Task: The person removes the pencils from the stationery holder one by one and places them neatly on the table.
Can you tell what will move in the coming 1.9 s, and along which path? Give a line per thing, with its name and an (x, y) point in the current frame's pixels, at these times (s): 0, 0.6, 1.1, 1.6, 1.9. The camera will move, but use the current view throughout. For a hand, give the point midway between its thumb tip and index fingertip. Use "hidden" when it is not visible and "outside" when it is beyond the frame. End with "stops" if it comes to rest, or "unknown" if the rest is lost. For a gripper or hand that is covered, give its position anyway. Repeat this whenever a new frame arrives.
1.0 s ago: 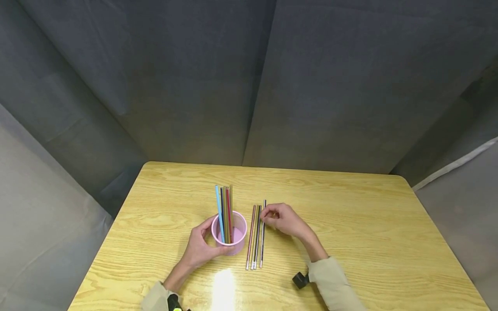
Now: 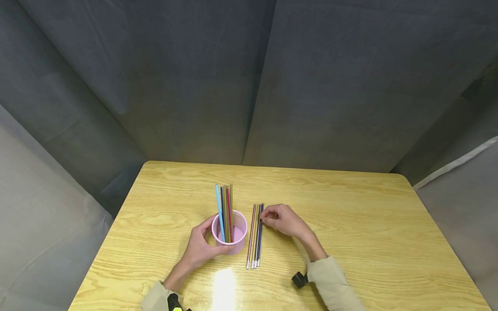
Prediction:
right hand: (273, 219) (271, 213) (265, 206) (257, 209) (253, 212)

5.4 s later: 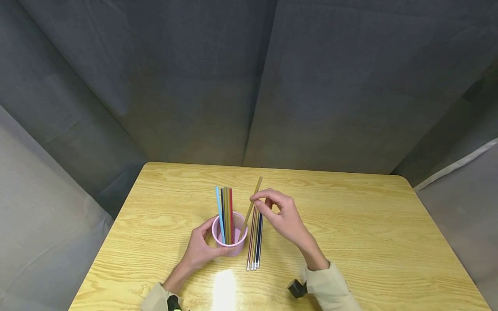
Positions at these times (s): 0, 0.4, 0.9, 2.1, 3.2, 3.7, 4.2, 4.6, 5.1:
yellow pencil: (251, 208) (254, 205) (258, 203) (265, 222) (265, 235) (263, 238) stops
right hand: (264, 201) (269, 199) (273, 196) (276, 206) (276, 217) (275, 219) (271, 213) (264, 211) (254, 210)

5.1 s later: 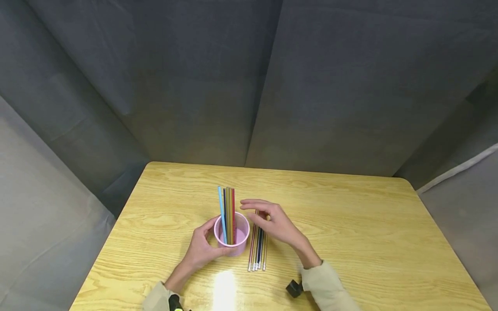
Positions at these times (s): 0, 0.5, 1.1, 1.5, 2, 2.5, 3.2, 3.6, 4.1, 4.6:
red pencil: (233, 217) (233, 217) (234, 217) (234, 217) (237, 218) (238, 216) (246, 213) (250, 211) (255, 207) (260, 204)
right hand: (255, 210) (247, 214) (247, 214) (247, 214) (249, 213) (252, 210) (259, 206) (264, 203) (270, 199) (276, 195)

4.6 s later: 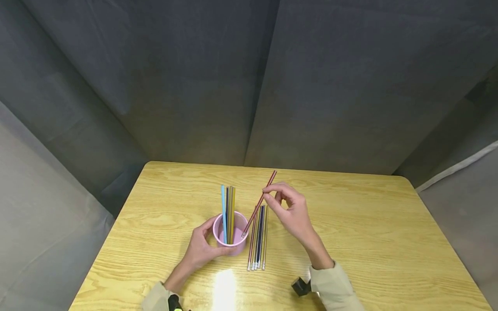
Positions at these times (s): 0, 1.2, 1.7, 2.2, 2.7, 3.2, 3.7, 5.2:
red pencil: (259, 203) (274, 227) (272, 233) (271, 235) (285, 233) stops
right hand: (275, 194) (282, 211) (281, 216) (280, 218) (280, 218) (281, 216) (275, 210) (247, 216)

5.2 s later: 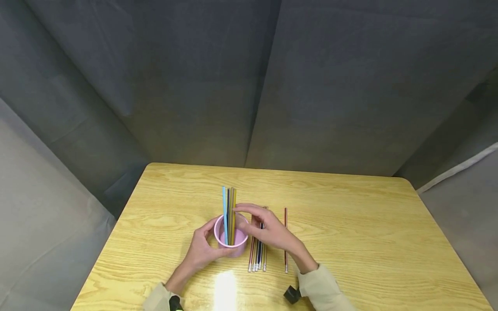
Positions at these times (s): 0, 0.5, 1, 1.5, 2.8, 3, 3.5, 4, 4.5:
yellow pencil: (233, 218) (234, 218) (236, 218) (242, 217) (247, 214) (250, 212) (255, 209) (263, 204) (267, 212)
right hand: (248, 217) (247, 215) (249, 215) (253, 213) (260, 207) (262, 205) (269, 201) (279, 196) (283, 200)

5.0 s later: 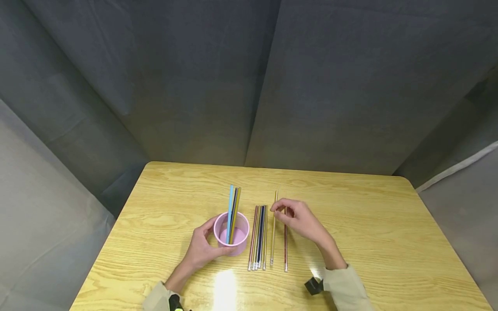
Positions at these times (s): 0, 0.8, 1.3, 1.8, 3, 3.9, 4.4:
yellow pencil: (274, 228) (272, 236) (270, 238) stops

